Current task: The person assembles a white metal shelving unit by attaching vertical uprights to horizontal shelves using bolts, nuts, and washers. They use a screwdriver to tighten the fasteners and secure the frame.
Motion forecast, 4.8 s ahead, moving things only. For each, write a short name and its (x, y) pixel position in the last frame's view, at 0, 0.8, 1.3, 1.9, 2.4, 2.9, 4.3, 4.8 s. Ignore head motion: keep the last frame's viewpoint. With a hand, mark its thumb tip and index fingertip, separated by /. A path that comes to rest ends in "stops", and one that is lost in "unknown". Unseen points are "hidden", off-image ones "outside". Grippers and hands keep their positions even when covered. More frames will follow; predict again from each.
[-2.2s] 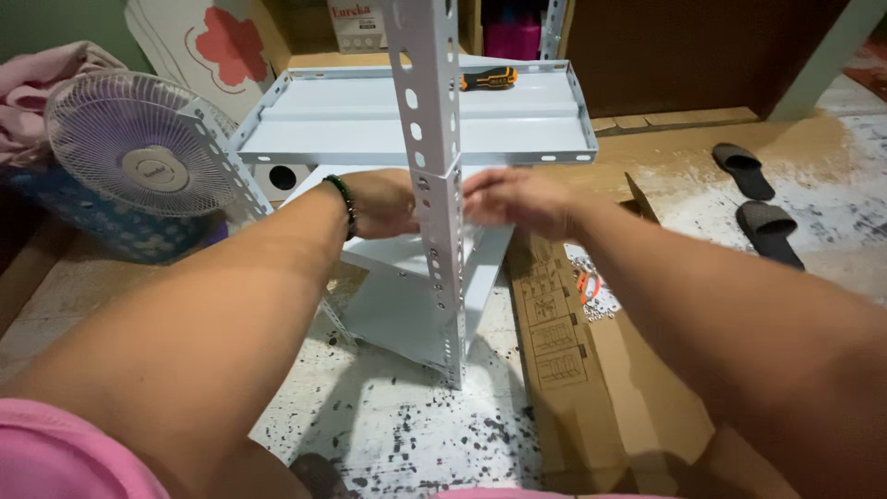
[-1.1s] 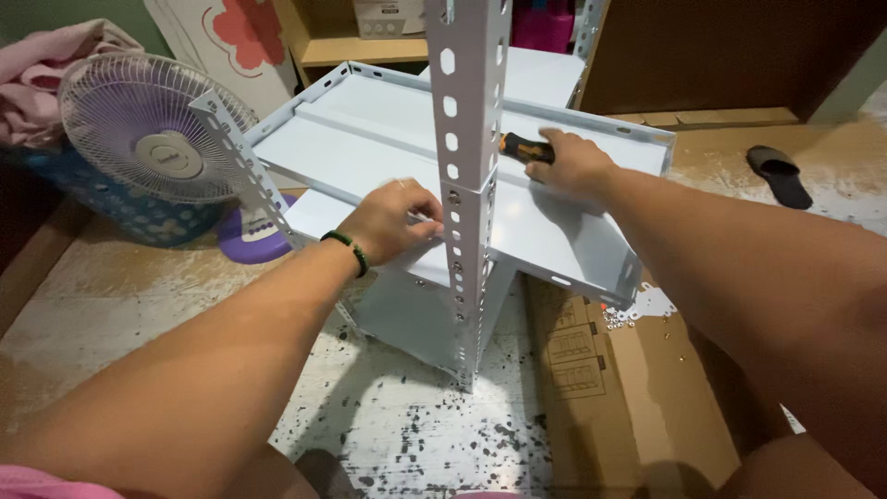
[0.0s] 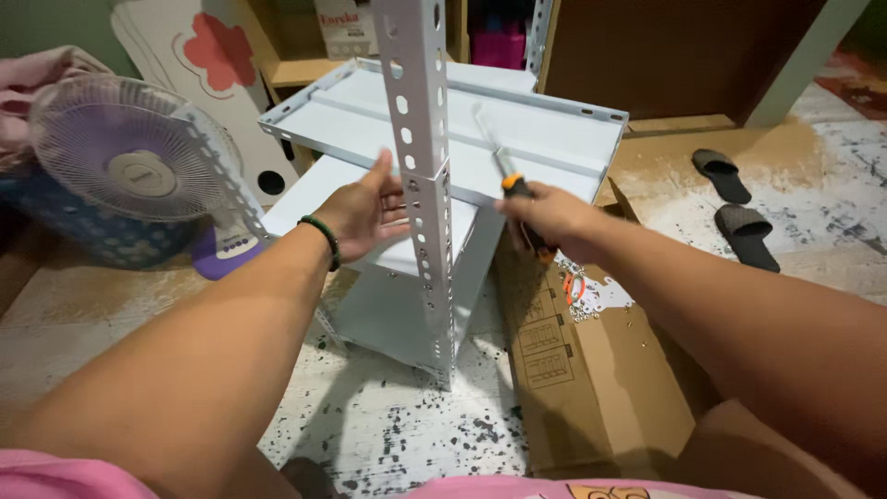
black and orange screwdriver: (516, 194) (561, 361) (524, 374) (520, 371) (513, 369) (511, 378) (504, 370) (507, 402)
white metal shelving unit: (399, 252) (382, 252) (377, 257) stops
left hand: (388, 148)/(422, 186) (416, 246)/(400, 236) (397, 251)/(378, 237) (399, 251)/(379, 235) (398, 249)/(386, 234) (398, 253)/(381, 233) (401, 252)/(390, 232) (401, 252)/(393, 233)
right hand: (497, 205)/(505, 211) (525, 303)/(537, 277) (491, 301)/(496, 271) (492, 298)/(497, 270) (496, 300)/(499, 271) (497, 303)/(506, 275) (487, 280)/(487, 301) (469, 280)/(485, 318)

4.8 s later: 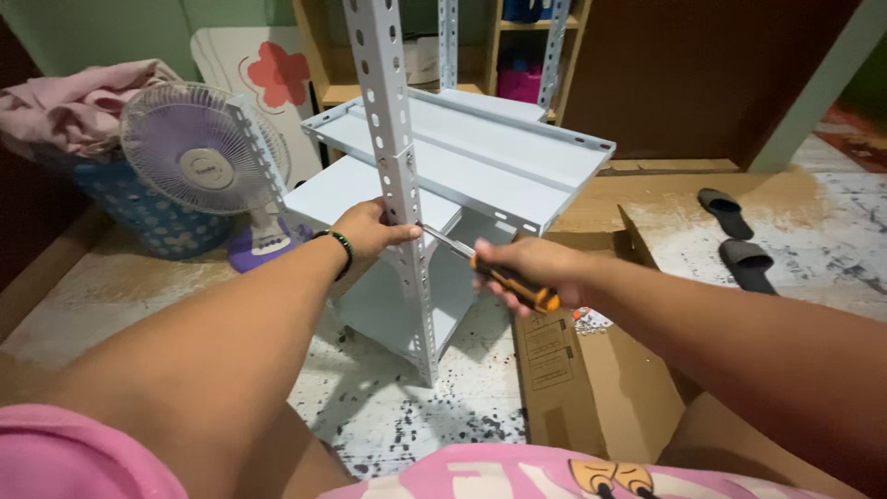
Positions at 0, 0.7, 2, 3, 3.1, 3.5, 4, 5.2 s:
black and orange screwdriver: (492, 269) (484, 278) (503, 201) (503, 199) (499, 190) (494, 191) (501, 203) (535, 202)
left hand: (419, 232)/(413, 218) (417, 234)/(406, 221) (396, 148)/(398, 139) (405, 137)/(409, 147) (405, 139)/(405, 146) (399, 139)/(406, 146) (395, 140)/(404, 147) (431, 142)/(432, 148)
right hand: (475, 253)/(486, 289) (477, 251)/(468, 295) (506, 225)/(499, 196) (490, 195)/(495, 205) (492, 192)/(497, 189) (491, 205)/(507, 203) (486, 198)/(494, 221) (523, 222)/(537, 227)

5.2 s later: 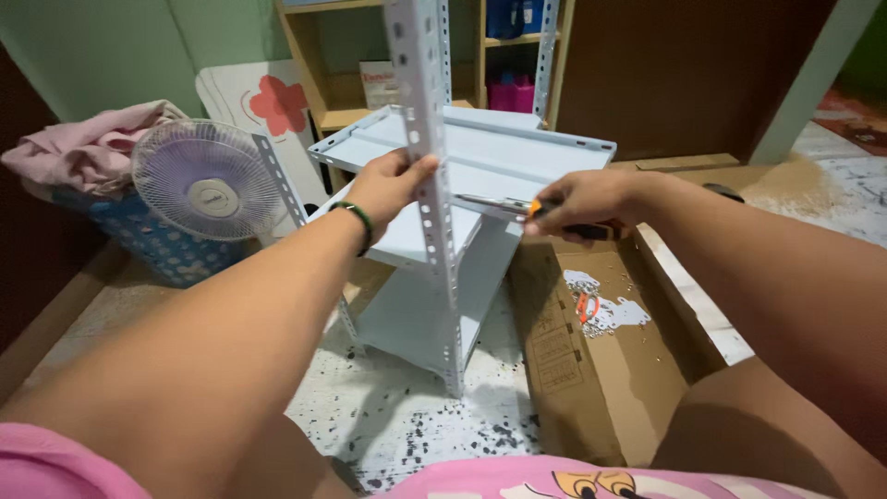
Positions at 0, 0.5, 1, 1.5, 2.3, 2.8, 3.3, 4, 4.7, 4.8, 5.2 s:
black and orange screwdriver: (538, 211) (576, 233) (597, 256) (599, 242) (586, 239) (590, 224) (579, 295) (581, 296) (568, 305) (571, 297) (574, 287)
white metal shelving unit: (419, 247) (492, 255) (500, 245) (497, 238) (497, 242) (498, 243) (500, 244) (498, 255) (480, 255) stops
left hand: (435, 161)/(436, 167) (582, 147)/(572, 153) (567, 133)/(576, 156) (558, 152)/(577, 151) (567, 153)/(571, 160) (570, 149)/(576, 157) (550, 178)/(567, 167) (547, 230)/(567, 214) (556, 219)/(559, 224) stops
right hand: (528, 230)/(542, 234) (560, 208)/(553, 227) (575, 239)/(572, 252) (573, 222)/(580, 248) (586, 202)/(568, 232) (590, 192)/(568, 221) (574, 256)/(564, 289) (576, 264)/(572, 298) (570, 271)/(557, 294) (573, 265)/(550, 286) (577, 259)/(547, 276)

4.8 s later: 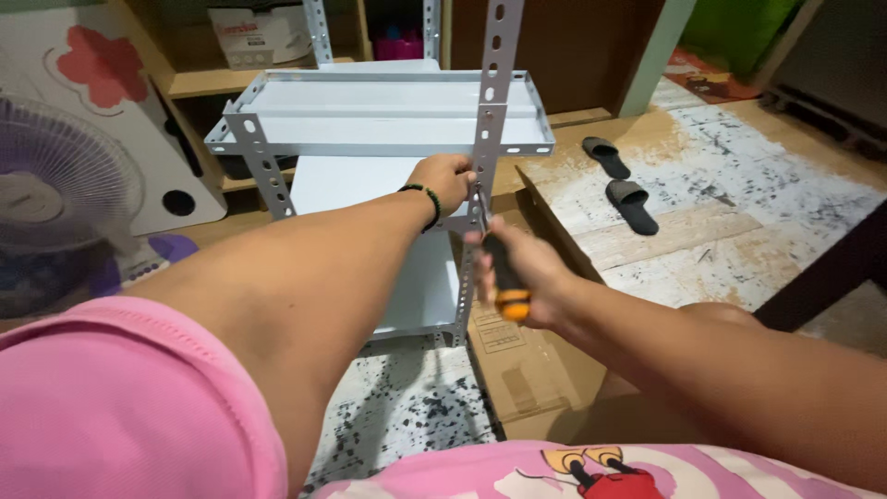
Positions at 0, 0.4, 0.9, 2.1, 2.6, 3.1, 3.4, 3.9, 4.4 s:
black and orange screwdriver: (498, 258) (499, 247) (507, 251) (429, 229) (435, 231) (460, 194) (465, 174) (372, 165) (372, 165)
white metal shelving unit: (395, 222) (394, 220) (388, 219) (401, 222) (393, 234) (372, 224) (370, 215) (379, 216) (388, 220)
left hand: (471, 174)/(475, 174) (469, 174)/(471, 177) (469, 174)/(469, 177) (298, 185)/(282, 148) (291, 219)/(282, 188) (362, 223)/(331, 190) (386, 214)/(354, 186) (421, 214)/(385, 188) (472, 301)/(471, 313)
right hand: (491, 222)/(471, 247) (493, 216)/(467, 237) (506, 213)/(471, 229) (428, 253)/(432, 223) (446, 255)/(439, 225) (473, 217)/(467, 180) (450, 167)/(454, 172) (456, 171)/(450, 161) (537, 320)/(542, 328)

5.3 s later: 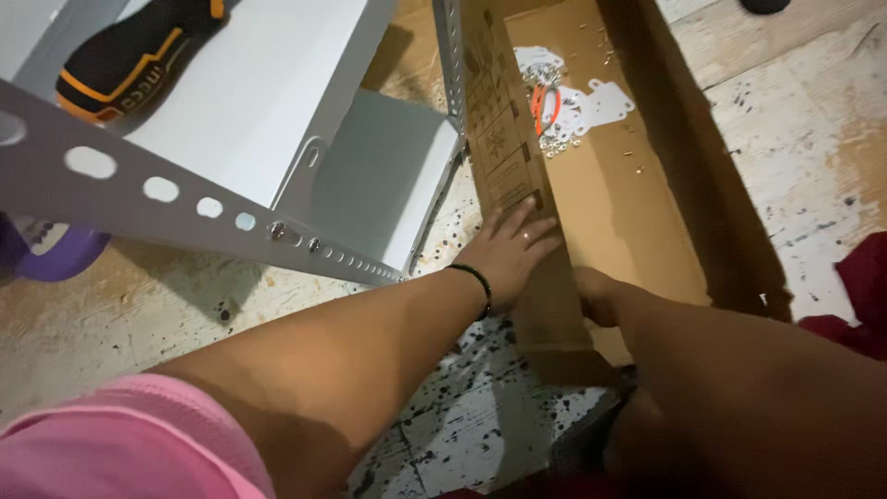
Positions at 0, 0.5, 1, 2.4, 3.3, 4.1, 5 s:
white slotted metal upright: hidden (542, 322) (523, 266) outside outside outside outside
long cardboard box: (610, 187) (586, 170) (578, 179) (603, 232) (603, 232) (603, 232) (623, 204)
left hand: (517, 280)/(557, 236) (513, 254)/(526, 242) (503, 259)/(515, 244) (579, 228)/(508, 30) outside (483, 247)/(452, 165) (518, 273)/(553, 218)
right hand: (542, 282)/(532, 289) (511, 279)/(513, 263) (508, 258)/(508, 272) (559, 107)/(465, 183) (364, 24)/(385, 45) (576, 28)/(534, 77) (567, 265)/(568, 283)

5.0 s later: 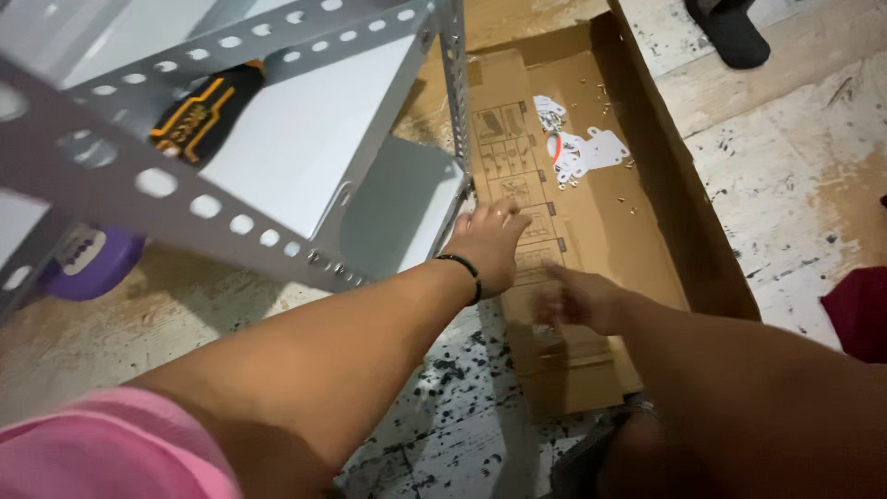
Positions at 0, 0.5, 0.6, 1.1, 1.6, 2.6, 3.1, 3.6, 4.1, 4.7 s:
long cardboard box: (589, 215) (584, 198) (580, 199) (570, 229) (574, 237) stops
handful of small bolts and nuts: hidden hidden hidden hidden hidden hidden hidden (597, 206) (560, 201) (564, 184)
left hand: (497, 261)/(527, 219) (539, 253)/(550, 230) (542, 252)/(546, 236) (516, 238)/(510, 229) (511, 229)/(505, 221) (510, 239)/(510, 243) (510, 238)/(511, 249) (512, 238)/(514, 245) stops
right hand: (546, 267)/(549, 286) (545, 256)/(528, 269) (517, 265)/(501, 283) (524, 237)/(533, 235) (574, 199)/(581, 201) (620, 231)/(627, 237) (607, 219)/(612, 220) (605, 190)/(599, 195) (557, 205)/(567, 202) (582, 167)/(574, 172)

